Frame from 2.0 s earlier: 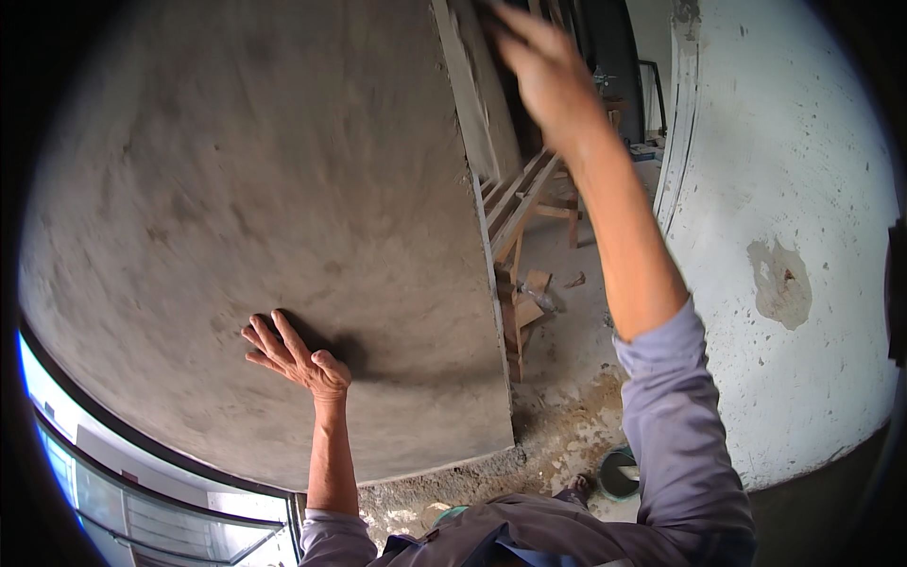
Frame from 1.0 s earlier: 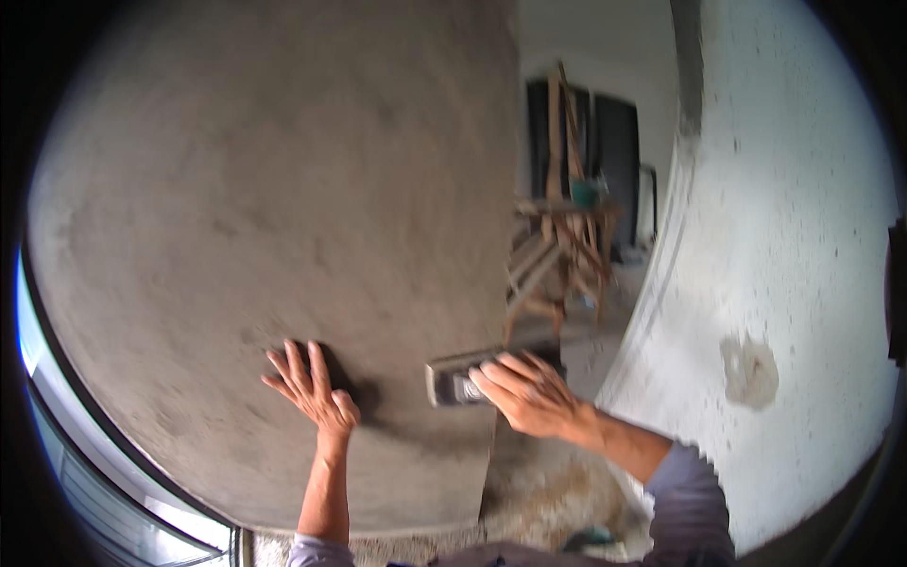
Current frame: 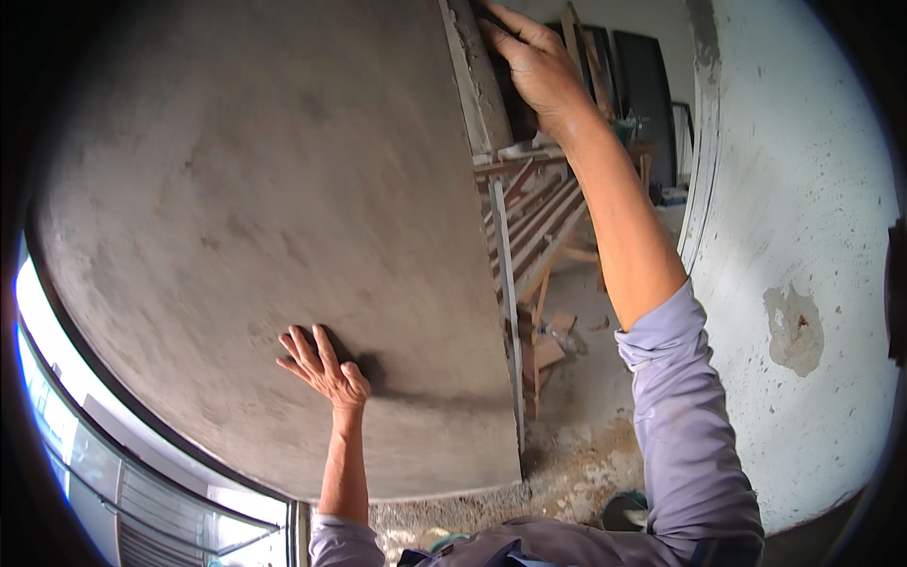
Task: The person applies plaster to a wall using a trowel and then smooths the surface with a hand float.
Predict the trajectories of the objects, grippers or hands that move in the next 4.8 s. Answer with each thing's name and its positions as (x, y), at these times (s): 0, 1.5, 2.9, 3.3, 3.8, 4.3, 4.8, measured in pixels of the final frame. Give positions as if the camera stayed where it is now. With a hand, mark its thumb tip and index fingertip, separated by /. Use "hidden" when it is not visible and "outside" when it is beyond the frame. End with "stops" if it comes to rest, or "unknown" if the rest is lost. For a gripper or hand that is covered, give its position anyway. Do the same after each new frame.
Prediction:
dark rectangular hand float: (489, 71) (482, 38) (457, 268) (476, 182) (490, 237) (478, 247) (464, 127)
right hand: (483, 27)/(476, 9) (468, 29)/outside (496, 288)/(476, 247) (482, 197)/(447, 162) (488, 243)/(460, 211) (484, 246)/(453, 213) (460, 113)/(444, 69)

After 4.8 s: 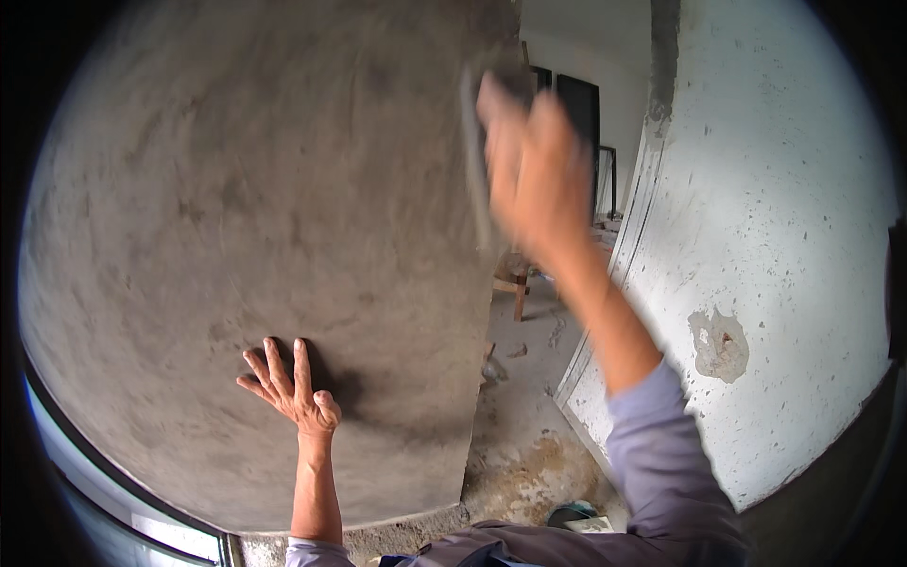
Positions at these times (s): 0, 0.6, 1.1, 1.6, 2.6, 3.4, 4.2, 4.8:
dark rectangular hand float: (496, 149) (457, 195) (513, 65) (500, 361) (522, 485) (510, 516) outside outside
left hand: (322, 391)/(295, 338) (318, 394)/(287, 342) (318, 411)/(274, 364) outside outside outside outside outside
right hand: (497, 135)/(491, 90) (467, 235)/(442, 196) (544, 27)/(523, 16) (501, 333)/(494, 315) (518, 481)/(505, 485) (498, 511)/(484, 499) outside (447, 562)/(435, 559)

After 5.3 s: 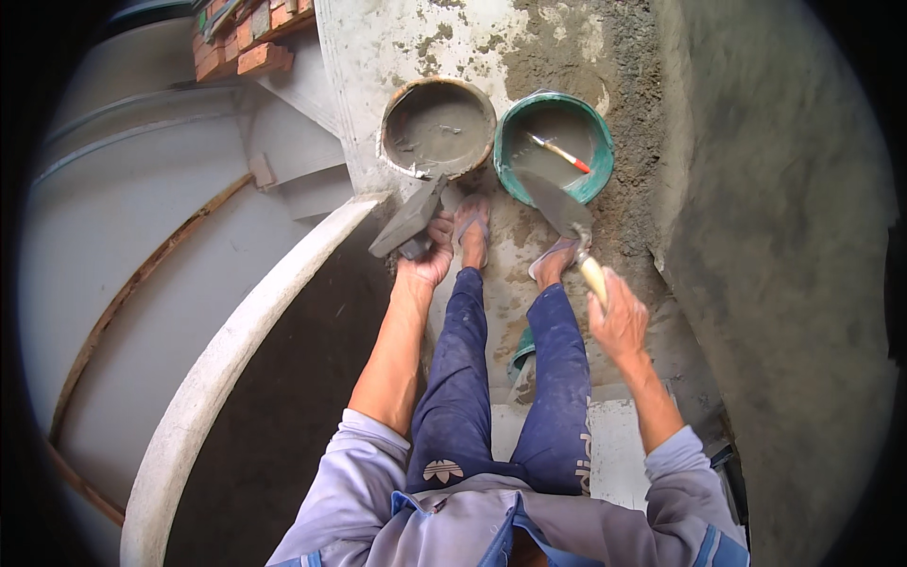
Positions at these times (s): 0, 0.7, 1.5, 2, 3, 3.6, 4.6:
dark rectangular hand float: (411, 221) (416, 205) (428, 276) (485, 318) (472, 295) (469, 252) (467, 147)
pointed trowel with pale wooden handle: (582, 248) (486, 171) (474, 128) (470, 128) (466, 162) (492, 158) (492, 158)
left hand: (412, 212)/(433, 204) (403, 197)/(415, 190) (414, 271)/(428, 260) (472, 322)/(486, 312) (463, 296)/(474, 286) (457, 260)/(473, 249) (500, 241)/(509, 227)
right hand: (595, 296)/(606, 269) (517, 227)/(506, 184) (498, 159)/(491, 130) (489, 163)/(475, 152) (497, 198)/(480, 187) (515, 161)/(514, 151) (454, 138)/(456, 130)

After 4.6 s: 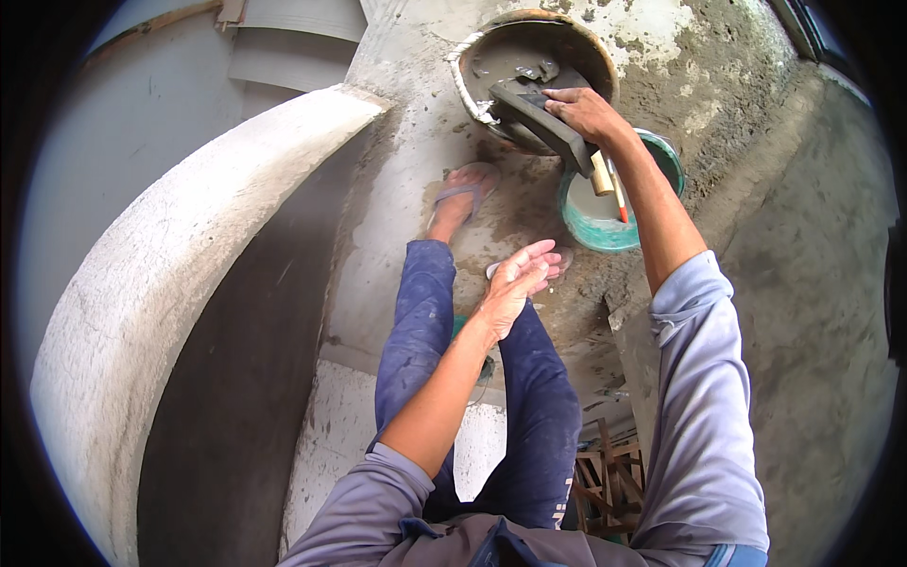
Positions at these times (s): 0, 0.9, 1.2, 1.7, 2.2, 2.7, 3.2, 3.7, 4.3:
dark rectangular hand float: (546, 122) (536, 123) (522, 121) (658, 272) outside outside outside hidden hidden
left hand: (547, 263)/(550, 244) (532, 275)/(538, 249) (534, 276)/(540, 250) (496, 300)/(505, 288) (814, 306)/(803, 282) unknown
right hand: (545, 103)/(543, 93) (545, 106)/(540, 95) (532, 99)/(526, 90) (701, 273)/(673, 239) outside unknown

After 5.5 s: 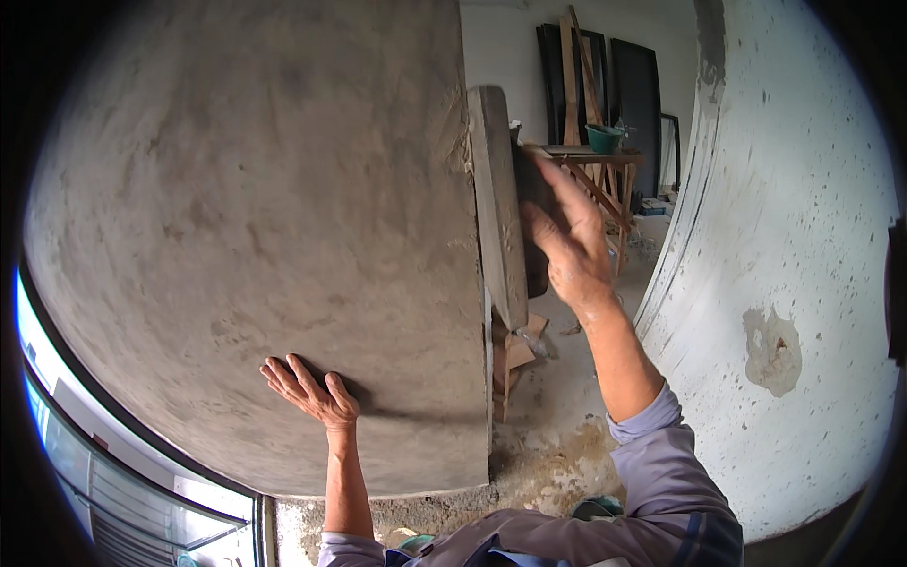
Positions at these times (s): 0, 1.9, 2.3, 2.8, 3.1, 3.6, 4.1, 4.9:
dark rectangular hand float: (507, 210) (505, 161) (538, 174) (439, 305) (482, 54) (470, 213) (499, 32) (415, 188)
right hand: (522, 210)/(528, 156) (513, 154)/(515, 115) (537, 214)/(564, 140) (476, 317)/(446, 270) (494, 99)/(482, 39) (485, 241)/(470, 173) outside (443, 230)/(426, 178)

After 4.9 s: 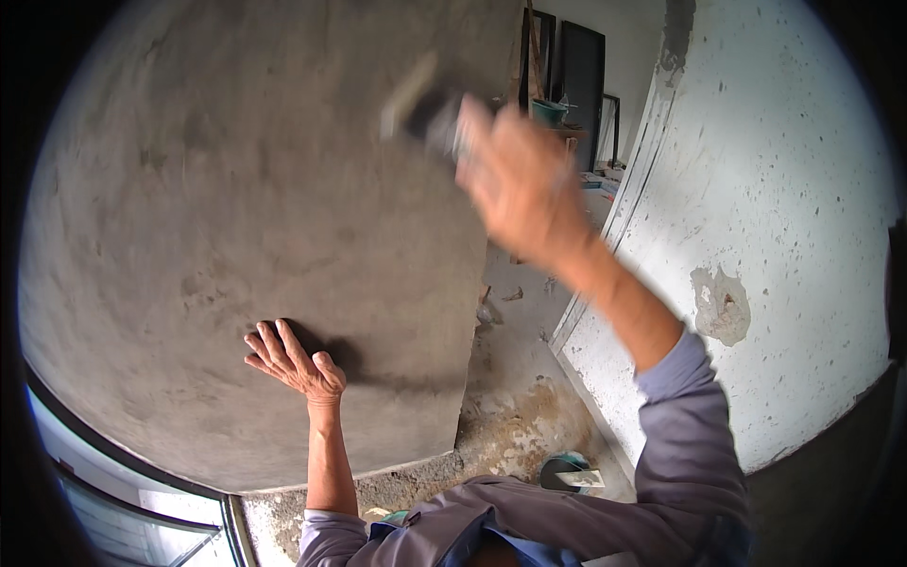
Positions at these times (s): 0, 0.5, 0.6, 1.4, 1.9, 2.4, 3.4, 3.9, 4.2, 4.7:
dark rectangular hand float: (453, 125) (484, 236) (480, 292) (582, 82) (489, 212) (577, 40) (507, 307) (536, 107) (539, 311) (465, 170)
right hand: (474, 169)/(472, 115) (495, 255)/(481, 214) (487, 292)/(468, 258) (605, 46)/(594, 23) (506, 171)/(497, 151) (576, 38)/(600, 12) (508, 302)/(508, 261) (559, 64)/(543, 52) (532, 277)/(536, 251) (488, 198)/(483, 160)

